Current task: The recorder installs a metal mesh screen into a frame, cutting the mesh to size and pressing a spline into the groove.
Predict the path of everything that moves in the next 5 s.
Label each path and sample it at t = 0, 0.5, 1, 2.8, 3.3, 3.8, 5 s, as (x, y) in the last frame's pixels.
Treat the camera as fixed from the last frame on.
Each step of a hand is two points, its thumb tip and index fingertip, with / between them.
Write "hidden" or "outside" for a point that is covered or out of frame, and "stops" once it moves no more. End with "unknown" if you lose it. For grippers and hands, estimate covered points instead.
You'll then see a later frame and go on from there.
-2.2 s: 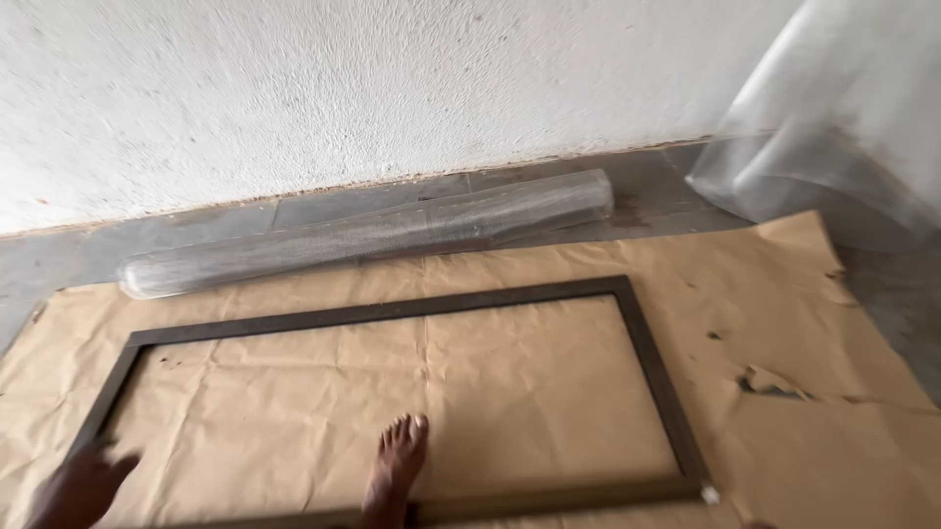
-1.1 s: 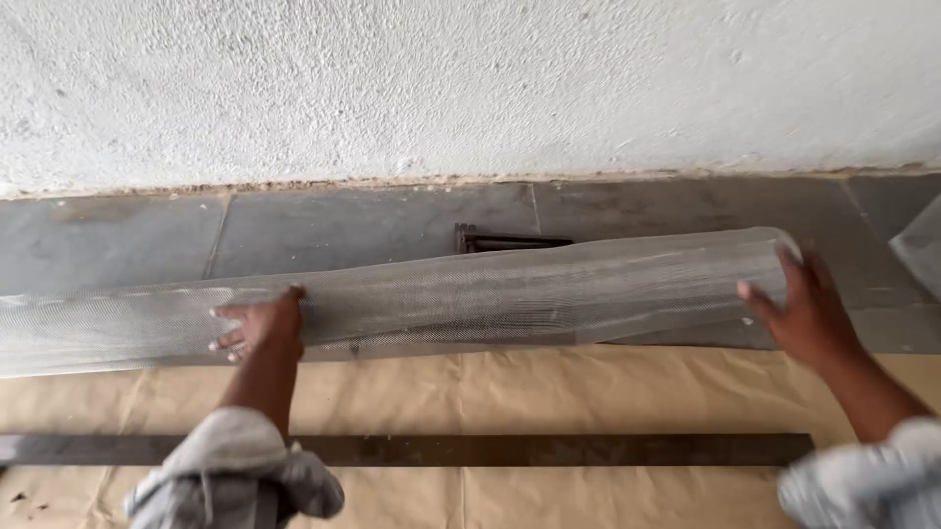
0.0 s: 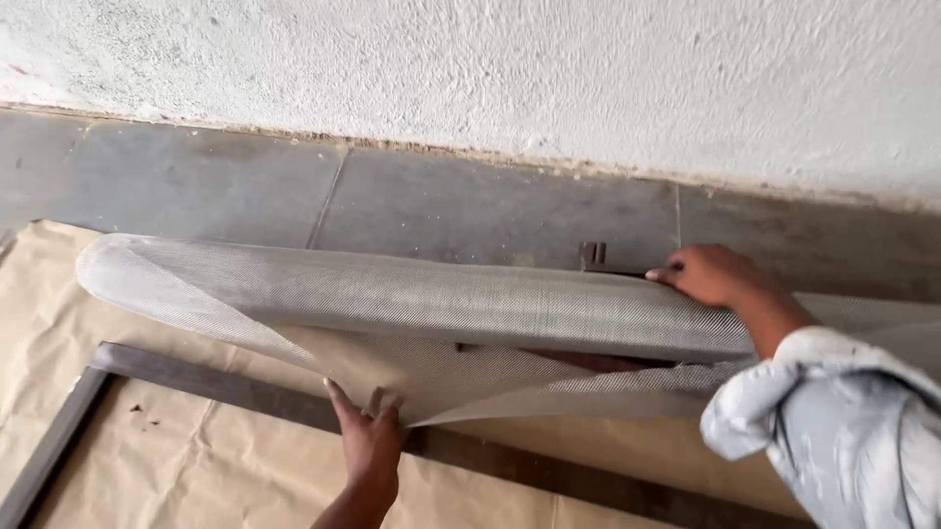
roll of metal mesh: (456, 312) (471, 305) (498, 299) (566, 354) (533, 452) (515, 505) (476, 527)
T-shaped all-metal mallet: (620, 267) (495, 369) (534, 227) stops
left hand: (389, 412)/(327, 383) (394, 415)/(334, 372) (395, 404)/(352, 382) (205, 296)/(228, 308) unknown
right hand: (646, 276)/(667, 272) (542, 346)/(549, 347) (705, 314)/(733, 287) unknown

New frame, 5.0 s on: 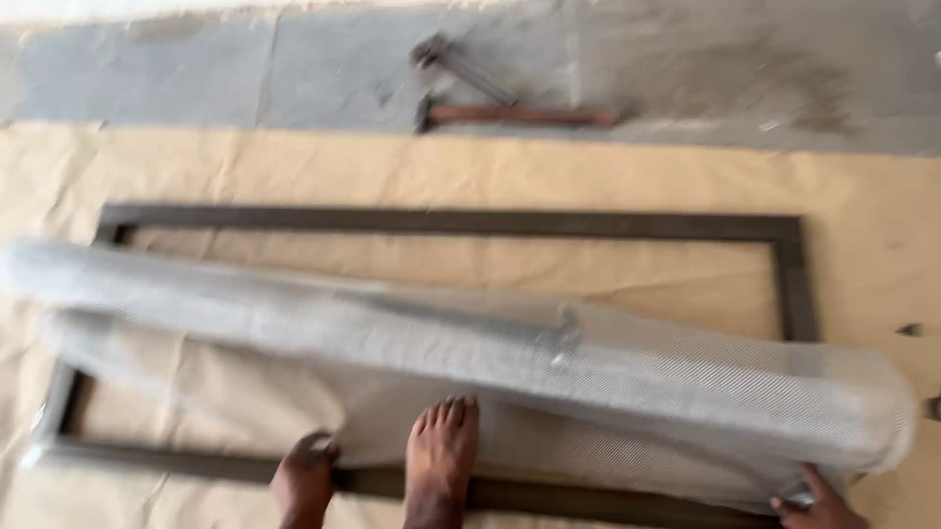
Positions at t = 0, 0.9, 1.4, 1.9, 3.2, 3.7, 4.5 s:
roll of metal mesh: (456, 353) (469, 351) (465, 380) (499, 273) (422, 235) (463, 228) (465, 135)
wooden-handled hammer: (512, 115) (512, 115) (512, 115) (512, 115) (546, 75) (614, 111) (460, 78)
left hand: (336, 441)/(327, 437) (342, 425)/(335, 416) (478, 442)/(485, 408) (510, 245)/(493, 199) (493, 211)/(475, 165) (463, 238)/(473, 197) (439, 117)/(425, 60)
right hand: (772, 498)/(800, 451) (775, 493)/(793, 462) (776, 520)/(791, 471) (630, 373)/(643, 318) (500, 88)/(514, 90) (648, 195)/(674, 168) (496, 316)/(502, 285)

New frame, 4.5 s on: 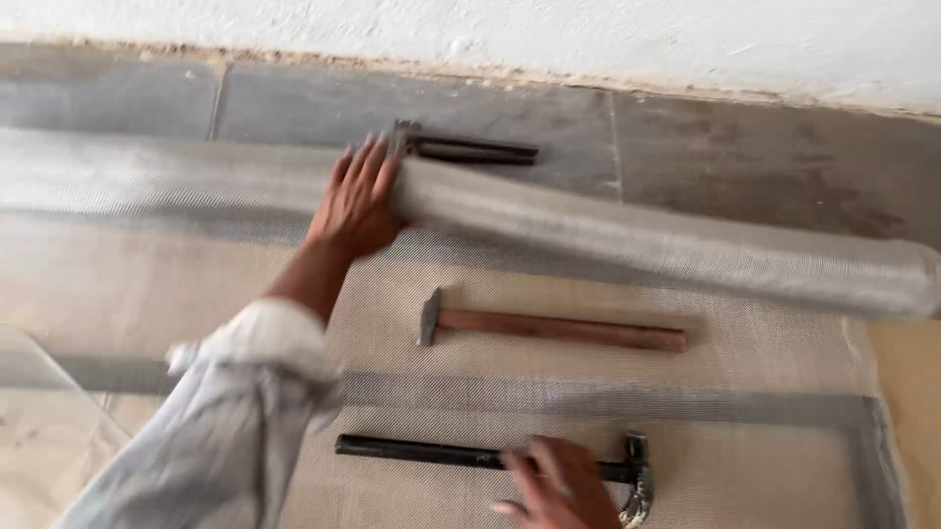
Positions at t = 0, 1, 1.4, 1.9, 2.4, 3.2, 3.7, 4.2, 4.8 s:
roll of metal mesh: (448, 235) (425, 225) (431, 221) (455, 183) (465, 161) (497, 260) (594, 341) (594, 341) (488, 420)
wooden-handled hammer: (547, 328) (547, 328) (547, 328) (547, 328) (546, 353) (556, 256) stops
T-shaped all-metal mallet: (460, 148) (449, 154) (474, 116) (539, 262) (494, 201) stops
left hand: (417, 224)/(398, 150) (421, 203)/(384, 162) (417, 214)/(382, 164) (445, 125)/(413, 90) (432, 105)/(407, 93) (426, 156)/(378, 79) (396, 243)/(350, 174) unknown
right hand: (503, 506)/(507, 453) (499, 168)/(504, 143) (520, 137)/(528, 134) (621, 263)/(625, 254) (526, 372)/(530, 330) (556, 449)/(558, 412) unknown

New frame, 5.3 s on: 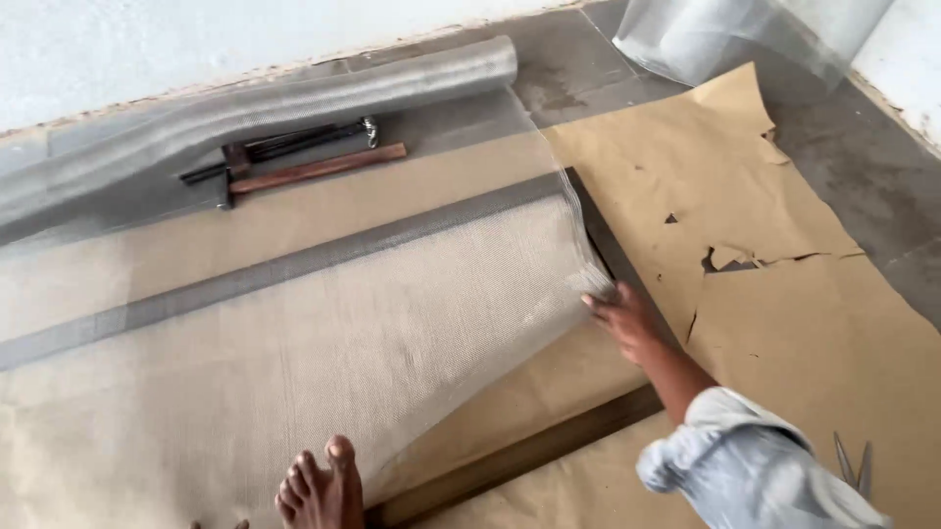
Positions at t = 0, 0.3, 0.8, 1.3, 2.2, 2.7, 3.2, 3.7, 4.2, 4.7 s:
roll of metal mesh: (301, 264) (311, 259) (311, 277) (329, 286) (285, 317) (271, 326) (234, 338) (234, 338) (379, 206) (422, 221)
pink-handled scissors: (854, 473) (854, 473) (854, 473) (854, 473) (854, 473) (854, 473) (854, 473) (854, 473) outside (622, 484)
left hand: (349, 450)/(326, 440) (338, 443)/(318, 472) (330, 459)/(307, 465) (304, 470)/(289, 493) (295, 493)/(288, 471) outside/(217, 519) outside (409, 507)/(411, 508) (429, 230)/(377, 214) (571, 392)/(582, 367)
right hand: (590, 298)/(605, 289) (556, 273)/(556, 251) (645, 284)/(634, 287) (641, 348)/(647, 330) (652, 388)/(667, 388) (661, 404)/(675, 404) (707, 451)/(713, 421) outside outside (603, 504)/(602, 509)

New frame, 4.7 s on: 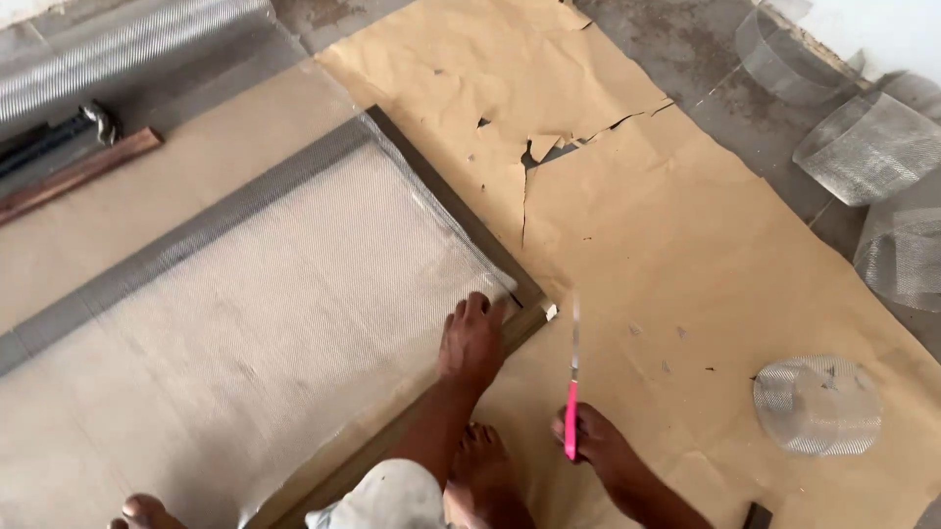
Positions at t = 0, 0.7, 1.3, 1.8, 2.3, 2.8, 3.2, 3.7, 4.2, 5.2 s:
roll of metal mesh: (221, 257) (217, 275) (231, 275) (231, 287) (289, 269) (259, 302) (193, 314) (147, 375) (164, 385) (163, 390)
pink-handled scissors: (573, 382) (509, 340) (515, 338) (535, 312) (555, 268) stops
L-shaped metal try square: (756, 517) (756, 517) (756, 517) (756, 517) (756, 517) outside (700, 461) (346, 354) (307, 338) (362, 325)
left hand: (502, 330)/(505, 300) (486, 338)/(500, 317) (483, 335)/(501, 313) (483, 334)/(500, 312) (480, 328)/(494, 312) (498, 326)/(504, 320) (502, 324)/(502, 316) (499, 304)/(499, 302) (495, 296)/(496, 298) (489, 308)/(482, 302)
right hand: (560, 425)/(561, 427) (495, 365)/(519, 394) (498, 370)/(516, 389) (516, 346)/(532, 359) (684, 437)/(696, 406) outside/(739, 523) (742, 502)/(740, 494) (558, 266)/(561, 253) (476, 252)/(486, 237) (484, 252)/(485, 232)

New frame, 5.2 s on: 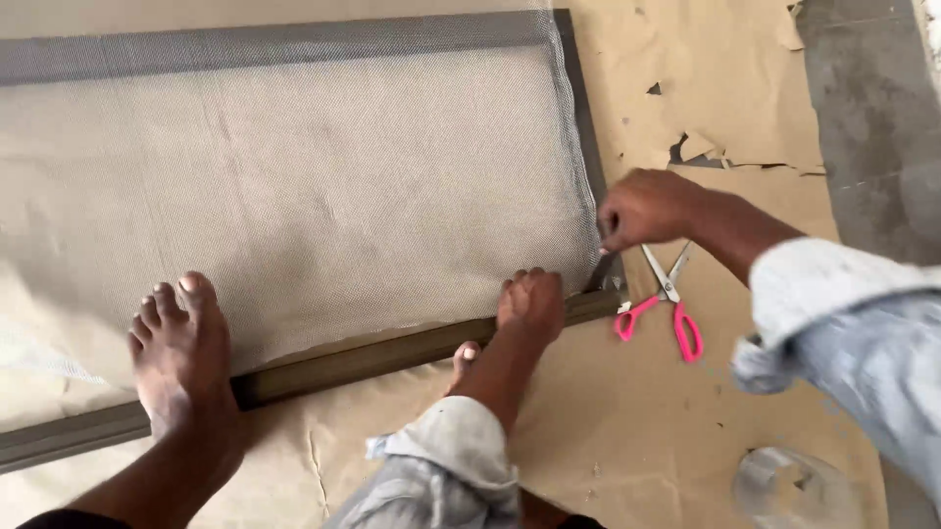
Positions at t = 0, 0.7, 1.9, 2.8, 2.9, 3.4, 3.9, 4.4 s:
roll of metal mesh: (301, 169) (283, 178) (253, 178) (257, 166) (250, 162) (250, 168) (225, 159) (223, 154)
L-shaped metal try square: (603, 264) (531, 247) (514, 266) (493, 276) (483, 282) (457, 288) (452, 315) (418, 316)
left hand: (560, 300)/(554, 290) (535, 270)/(528, 265) (483, 312)/(485, 304) (478, 313)/(474, 308) (472, 318)/(467, 309) (439, 315)/(442, 313) (422, 335)/(422, 330) (420, 337)/(415, 328)
right hand: (609, 254)/(620, 237) (565, 229)/(580, 212) (549, 248)/(564, 230) (512, 245)/(527, 232) (499, 253)/(517, 234) (482, 247)/(498, 234) (483, 253)/(501, 242) (450, 270)/(468, 255)

